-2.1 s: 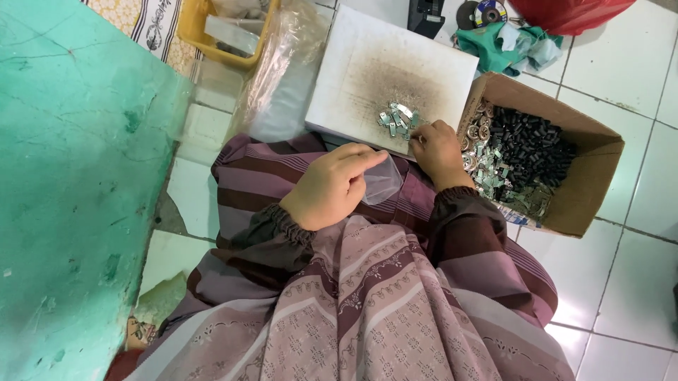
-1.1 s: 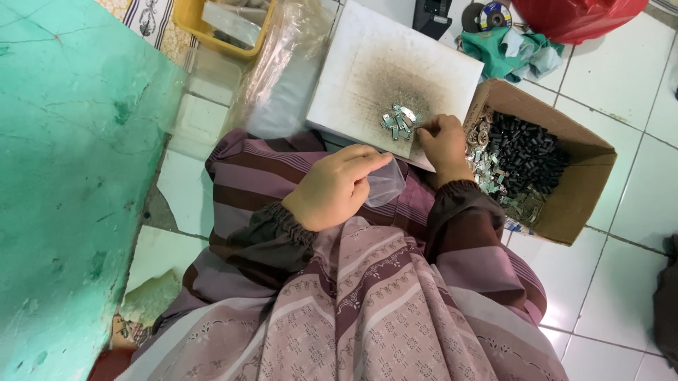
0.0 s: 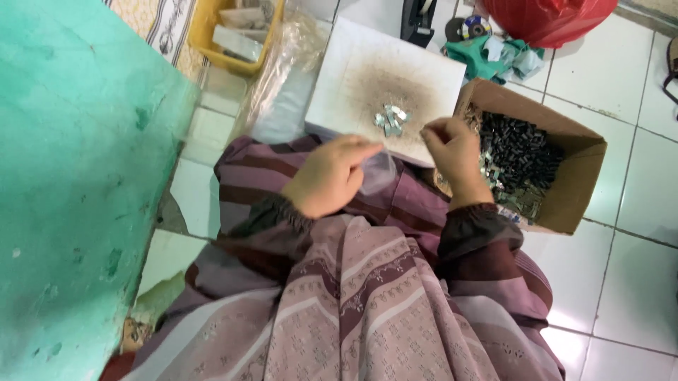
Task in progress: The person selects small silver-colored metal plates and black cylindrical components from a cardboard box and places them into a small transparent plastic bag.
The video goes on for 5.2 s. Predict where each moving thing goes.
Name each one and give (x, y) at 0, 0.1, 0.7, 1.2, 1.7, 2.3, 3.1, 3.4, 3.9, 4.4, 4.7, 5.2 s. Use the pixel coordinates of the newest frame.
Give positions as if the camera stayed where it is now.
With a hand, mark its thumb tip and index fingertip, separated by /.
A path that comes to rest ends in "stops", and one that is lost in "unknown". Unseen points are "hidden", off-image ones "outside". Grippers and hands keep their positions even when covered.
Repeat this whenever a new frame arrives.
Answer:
small transparent plastic bag: (378, 173) (376, 177) (364, 167) (357, 169) (357, 171) (361, 172) (374, 171) (381, 174) (400, 175) (390, 164) stops
small silver metal plate: hidden hidden hidden (397, 134) (404, 135) (409, 135) (390, 149) hidden hidden hidden hidden hidden
left hand: (362, 164)/(384, 146) (355, 165)/(382, 149) (344, 158)/(370, 140) (337, 160)/(361, 144) (336, 162)/(361, 145) (339, 163)/(366, 148) (353, 159)/(377, 146) (363, 158)/(389, 146) (377, 165)/(409, 152) (366, 155)/(393, 145) stops
right hand: (422, 134)/(424, 128) (414, 135)/(417, 130) (386, 132)/(403, 134) (397, 140)/(401, 135) (400, 141)/(403, 138) (410, 138)/(411, 134) (402, 148)/(394, 141) (399, 160)/(388, 155) (423, 123)/(424, 117) (405, 124)/(406, 115) (410, 125)/(410, 118) (405, 121)/(407, 118)

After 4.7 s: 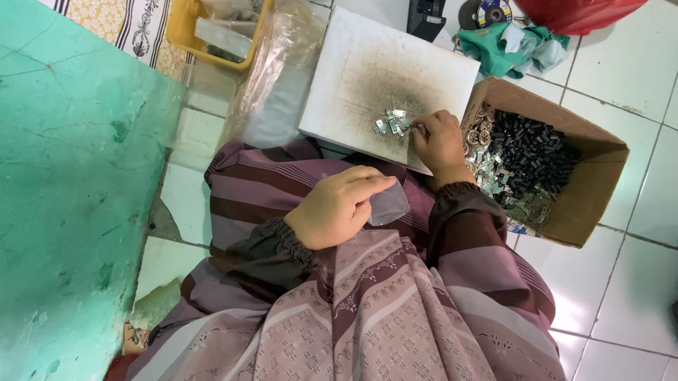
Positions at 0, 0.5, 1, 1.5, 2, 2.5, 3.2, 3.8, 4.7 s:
small transparent plastic bag: (389, 203) (389, 203) (391, 204) (389, 209) (389, 211) (397, 228) (379, 212) (385, 213) (390, 225)
small silver metal plate: hidden hidden hidden hidden hidden hidden (404, 126) (423, 132) hidden
left hand: (364, 190)/(392, 182) (364, 191)/(390, 183) (365, 192)/(394, 184) (364, 197)/(391, 189) (372, 191)/(398, 178) (368, 208)/(406, 202) (356, 200)/(383, 189) (361, 201)/(389, 190) (367, 208)/(399, 199)
right hand: (415, 131)/(416, 124) (410, 125)/(412, 123) (424, 133)/(424, 118) (423, 135)/(428, 129) (402, 205)/(395, 199) (437, 144)/(439, 138) (405, 132)/(407, 124) (428, 137)/(426, 130) (429, 147)/(429, 141)

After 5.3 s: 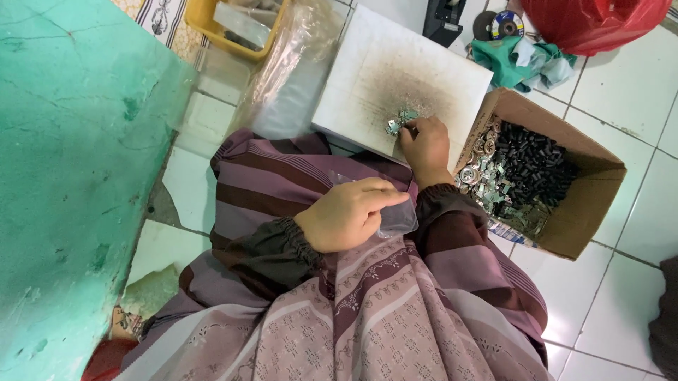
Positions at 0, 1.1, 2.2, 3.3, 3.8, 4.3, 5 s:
small transparent plastic bag: (397, 217) (386, 219) (407, 251) (399, 252) (401, 228) (408, 225) (390, 245)
small silver metal plate: hidden hidden (441, 127) (431, 135) (445, 185) hidden hidden
small silver metal plate: hidden hidden (437, 147) (414, 156) (414, 156) (414, 156) (417, 136)
left hand: (375, 203)/(407, 198) (366, 206)/(397, 200) (383, 236)/(417, 231) (378, 236)/(412, 233) (381, 212)/(409, 205) (387, 209)/(419, 200) (375, 235)/(400, 230)
right hand: (403, 131)/(409, 125) (398, 131)/(402, 127) (435, 134)/(442, 127) (432, 142)/(434, 135) (453, 185)/(452, 195) (454, 198)/(446, 198) (411, 142)/(420, 135)

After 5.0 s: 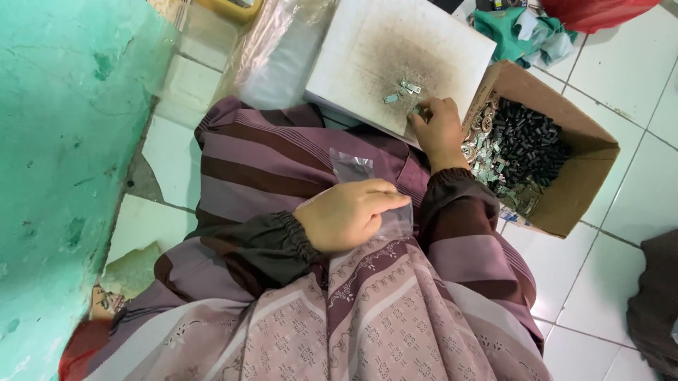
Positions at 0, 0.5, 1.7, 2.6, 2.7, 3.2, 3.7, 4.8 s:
small transparent plastic bag: (394, 218) (384, 212) (382, 219) (407, 203) (424, 213) (403, 219) (402, 202) (411, 207)
small silver metal plate: hidden hidden hidden (412, 90) (412, 90) (412, 90) (405, 80) (438, 248)
left hand: (377, 207)/(404, 201) (369, 201)/(397, 196) (366, 208)/(394, 205) (390, 184)/(424, 176) (398, 195)/(440, 189) (385, 204)/(414, 202) (385, 192)/(413, 190) (390, 189)/(416, 185)
right hand: (411, 115)/(420, 108) (394, 101)/(395, 86) (393, 103)/(391, 95) (417, 194)/(418, 196) (464, 195)/(465, 193) (420, 99)/(423, 90) (410, 90)/(408, 80) (422, 205)/(424, 204)

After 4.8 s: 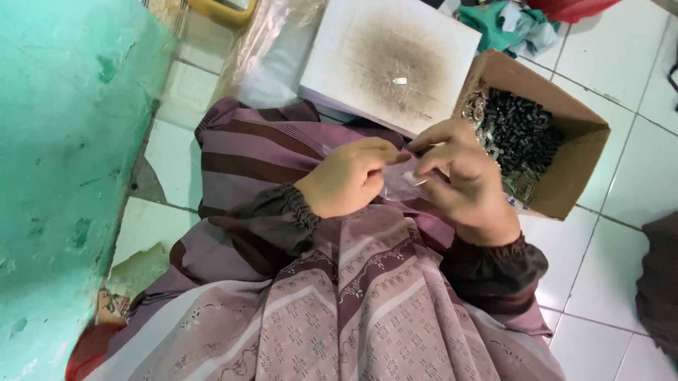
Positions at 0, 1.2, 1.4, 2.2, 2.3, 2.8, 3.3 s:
small transparent plastic bag: (402, 180) (377, 169) (378, 162) (419, 183) (432, 189) (464, 201) (446, 199)
left hand: (381, 167)/(407, 161) (354, 159)/(387, 145) (358, 153)/(388, 137) (399, 165)/(422, 176) (415, 186)/(417, 187) (453, 182)/(442, 177) (432, 195)/(419, 191)
right hand: (411, 174)/(414, 173) (400, 90)/(403, 87) (412, 77)/(410, 74) (445, 188)/(448, 190) (451, 193)/(456, 196) (488, 193)/(517, 212) (475, 194)/(492, 202)

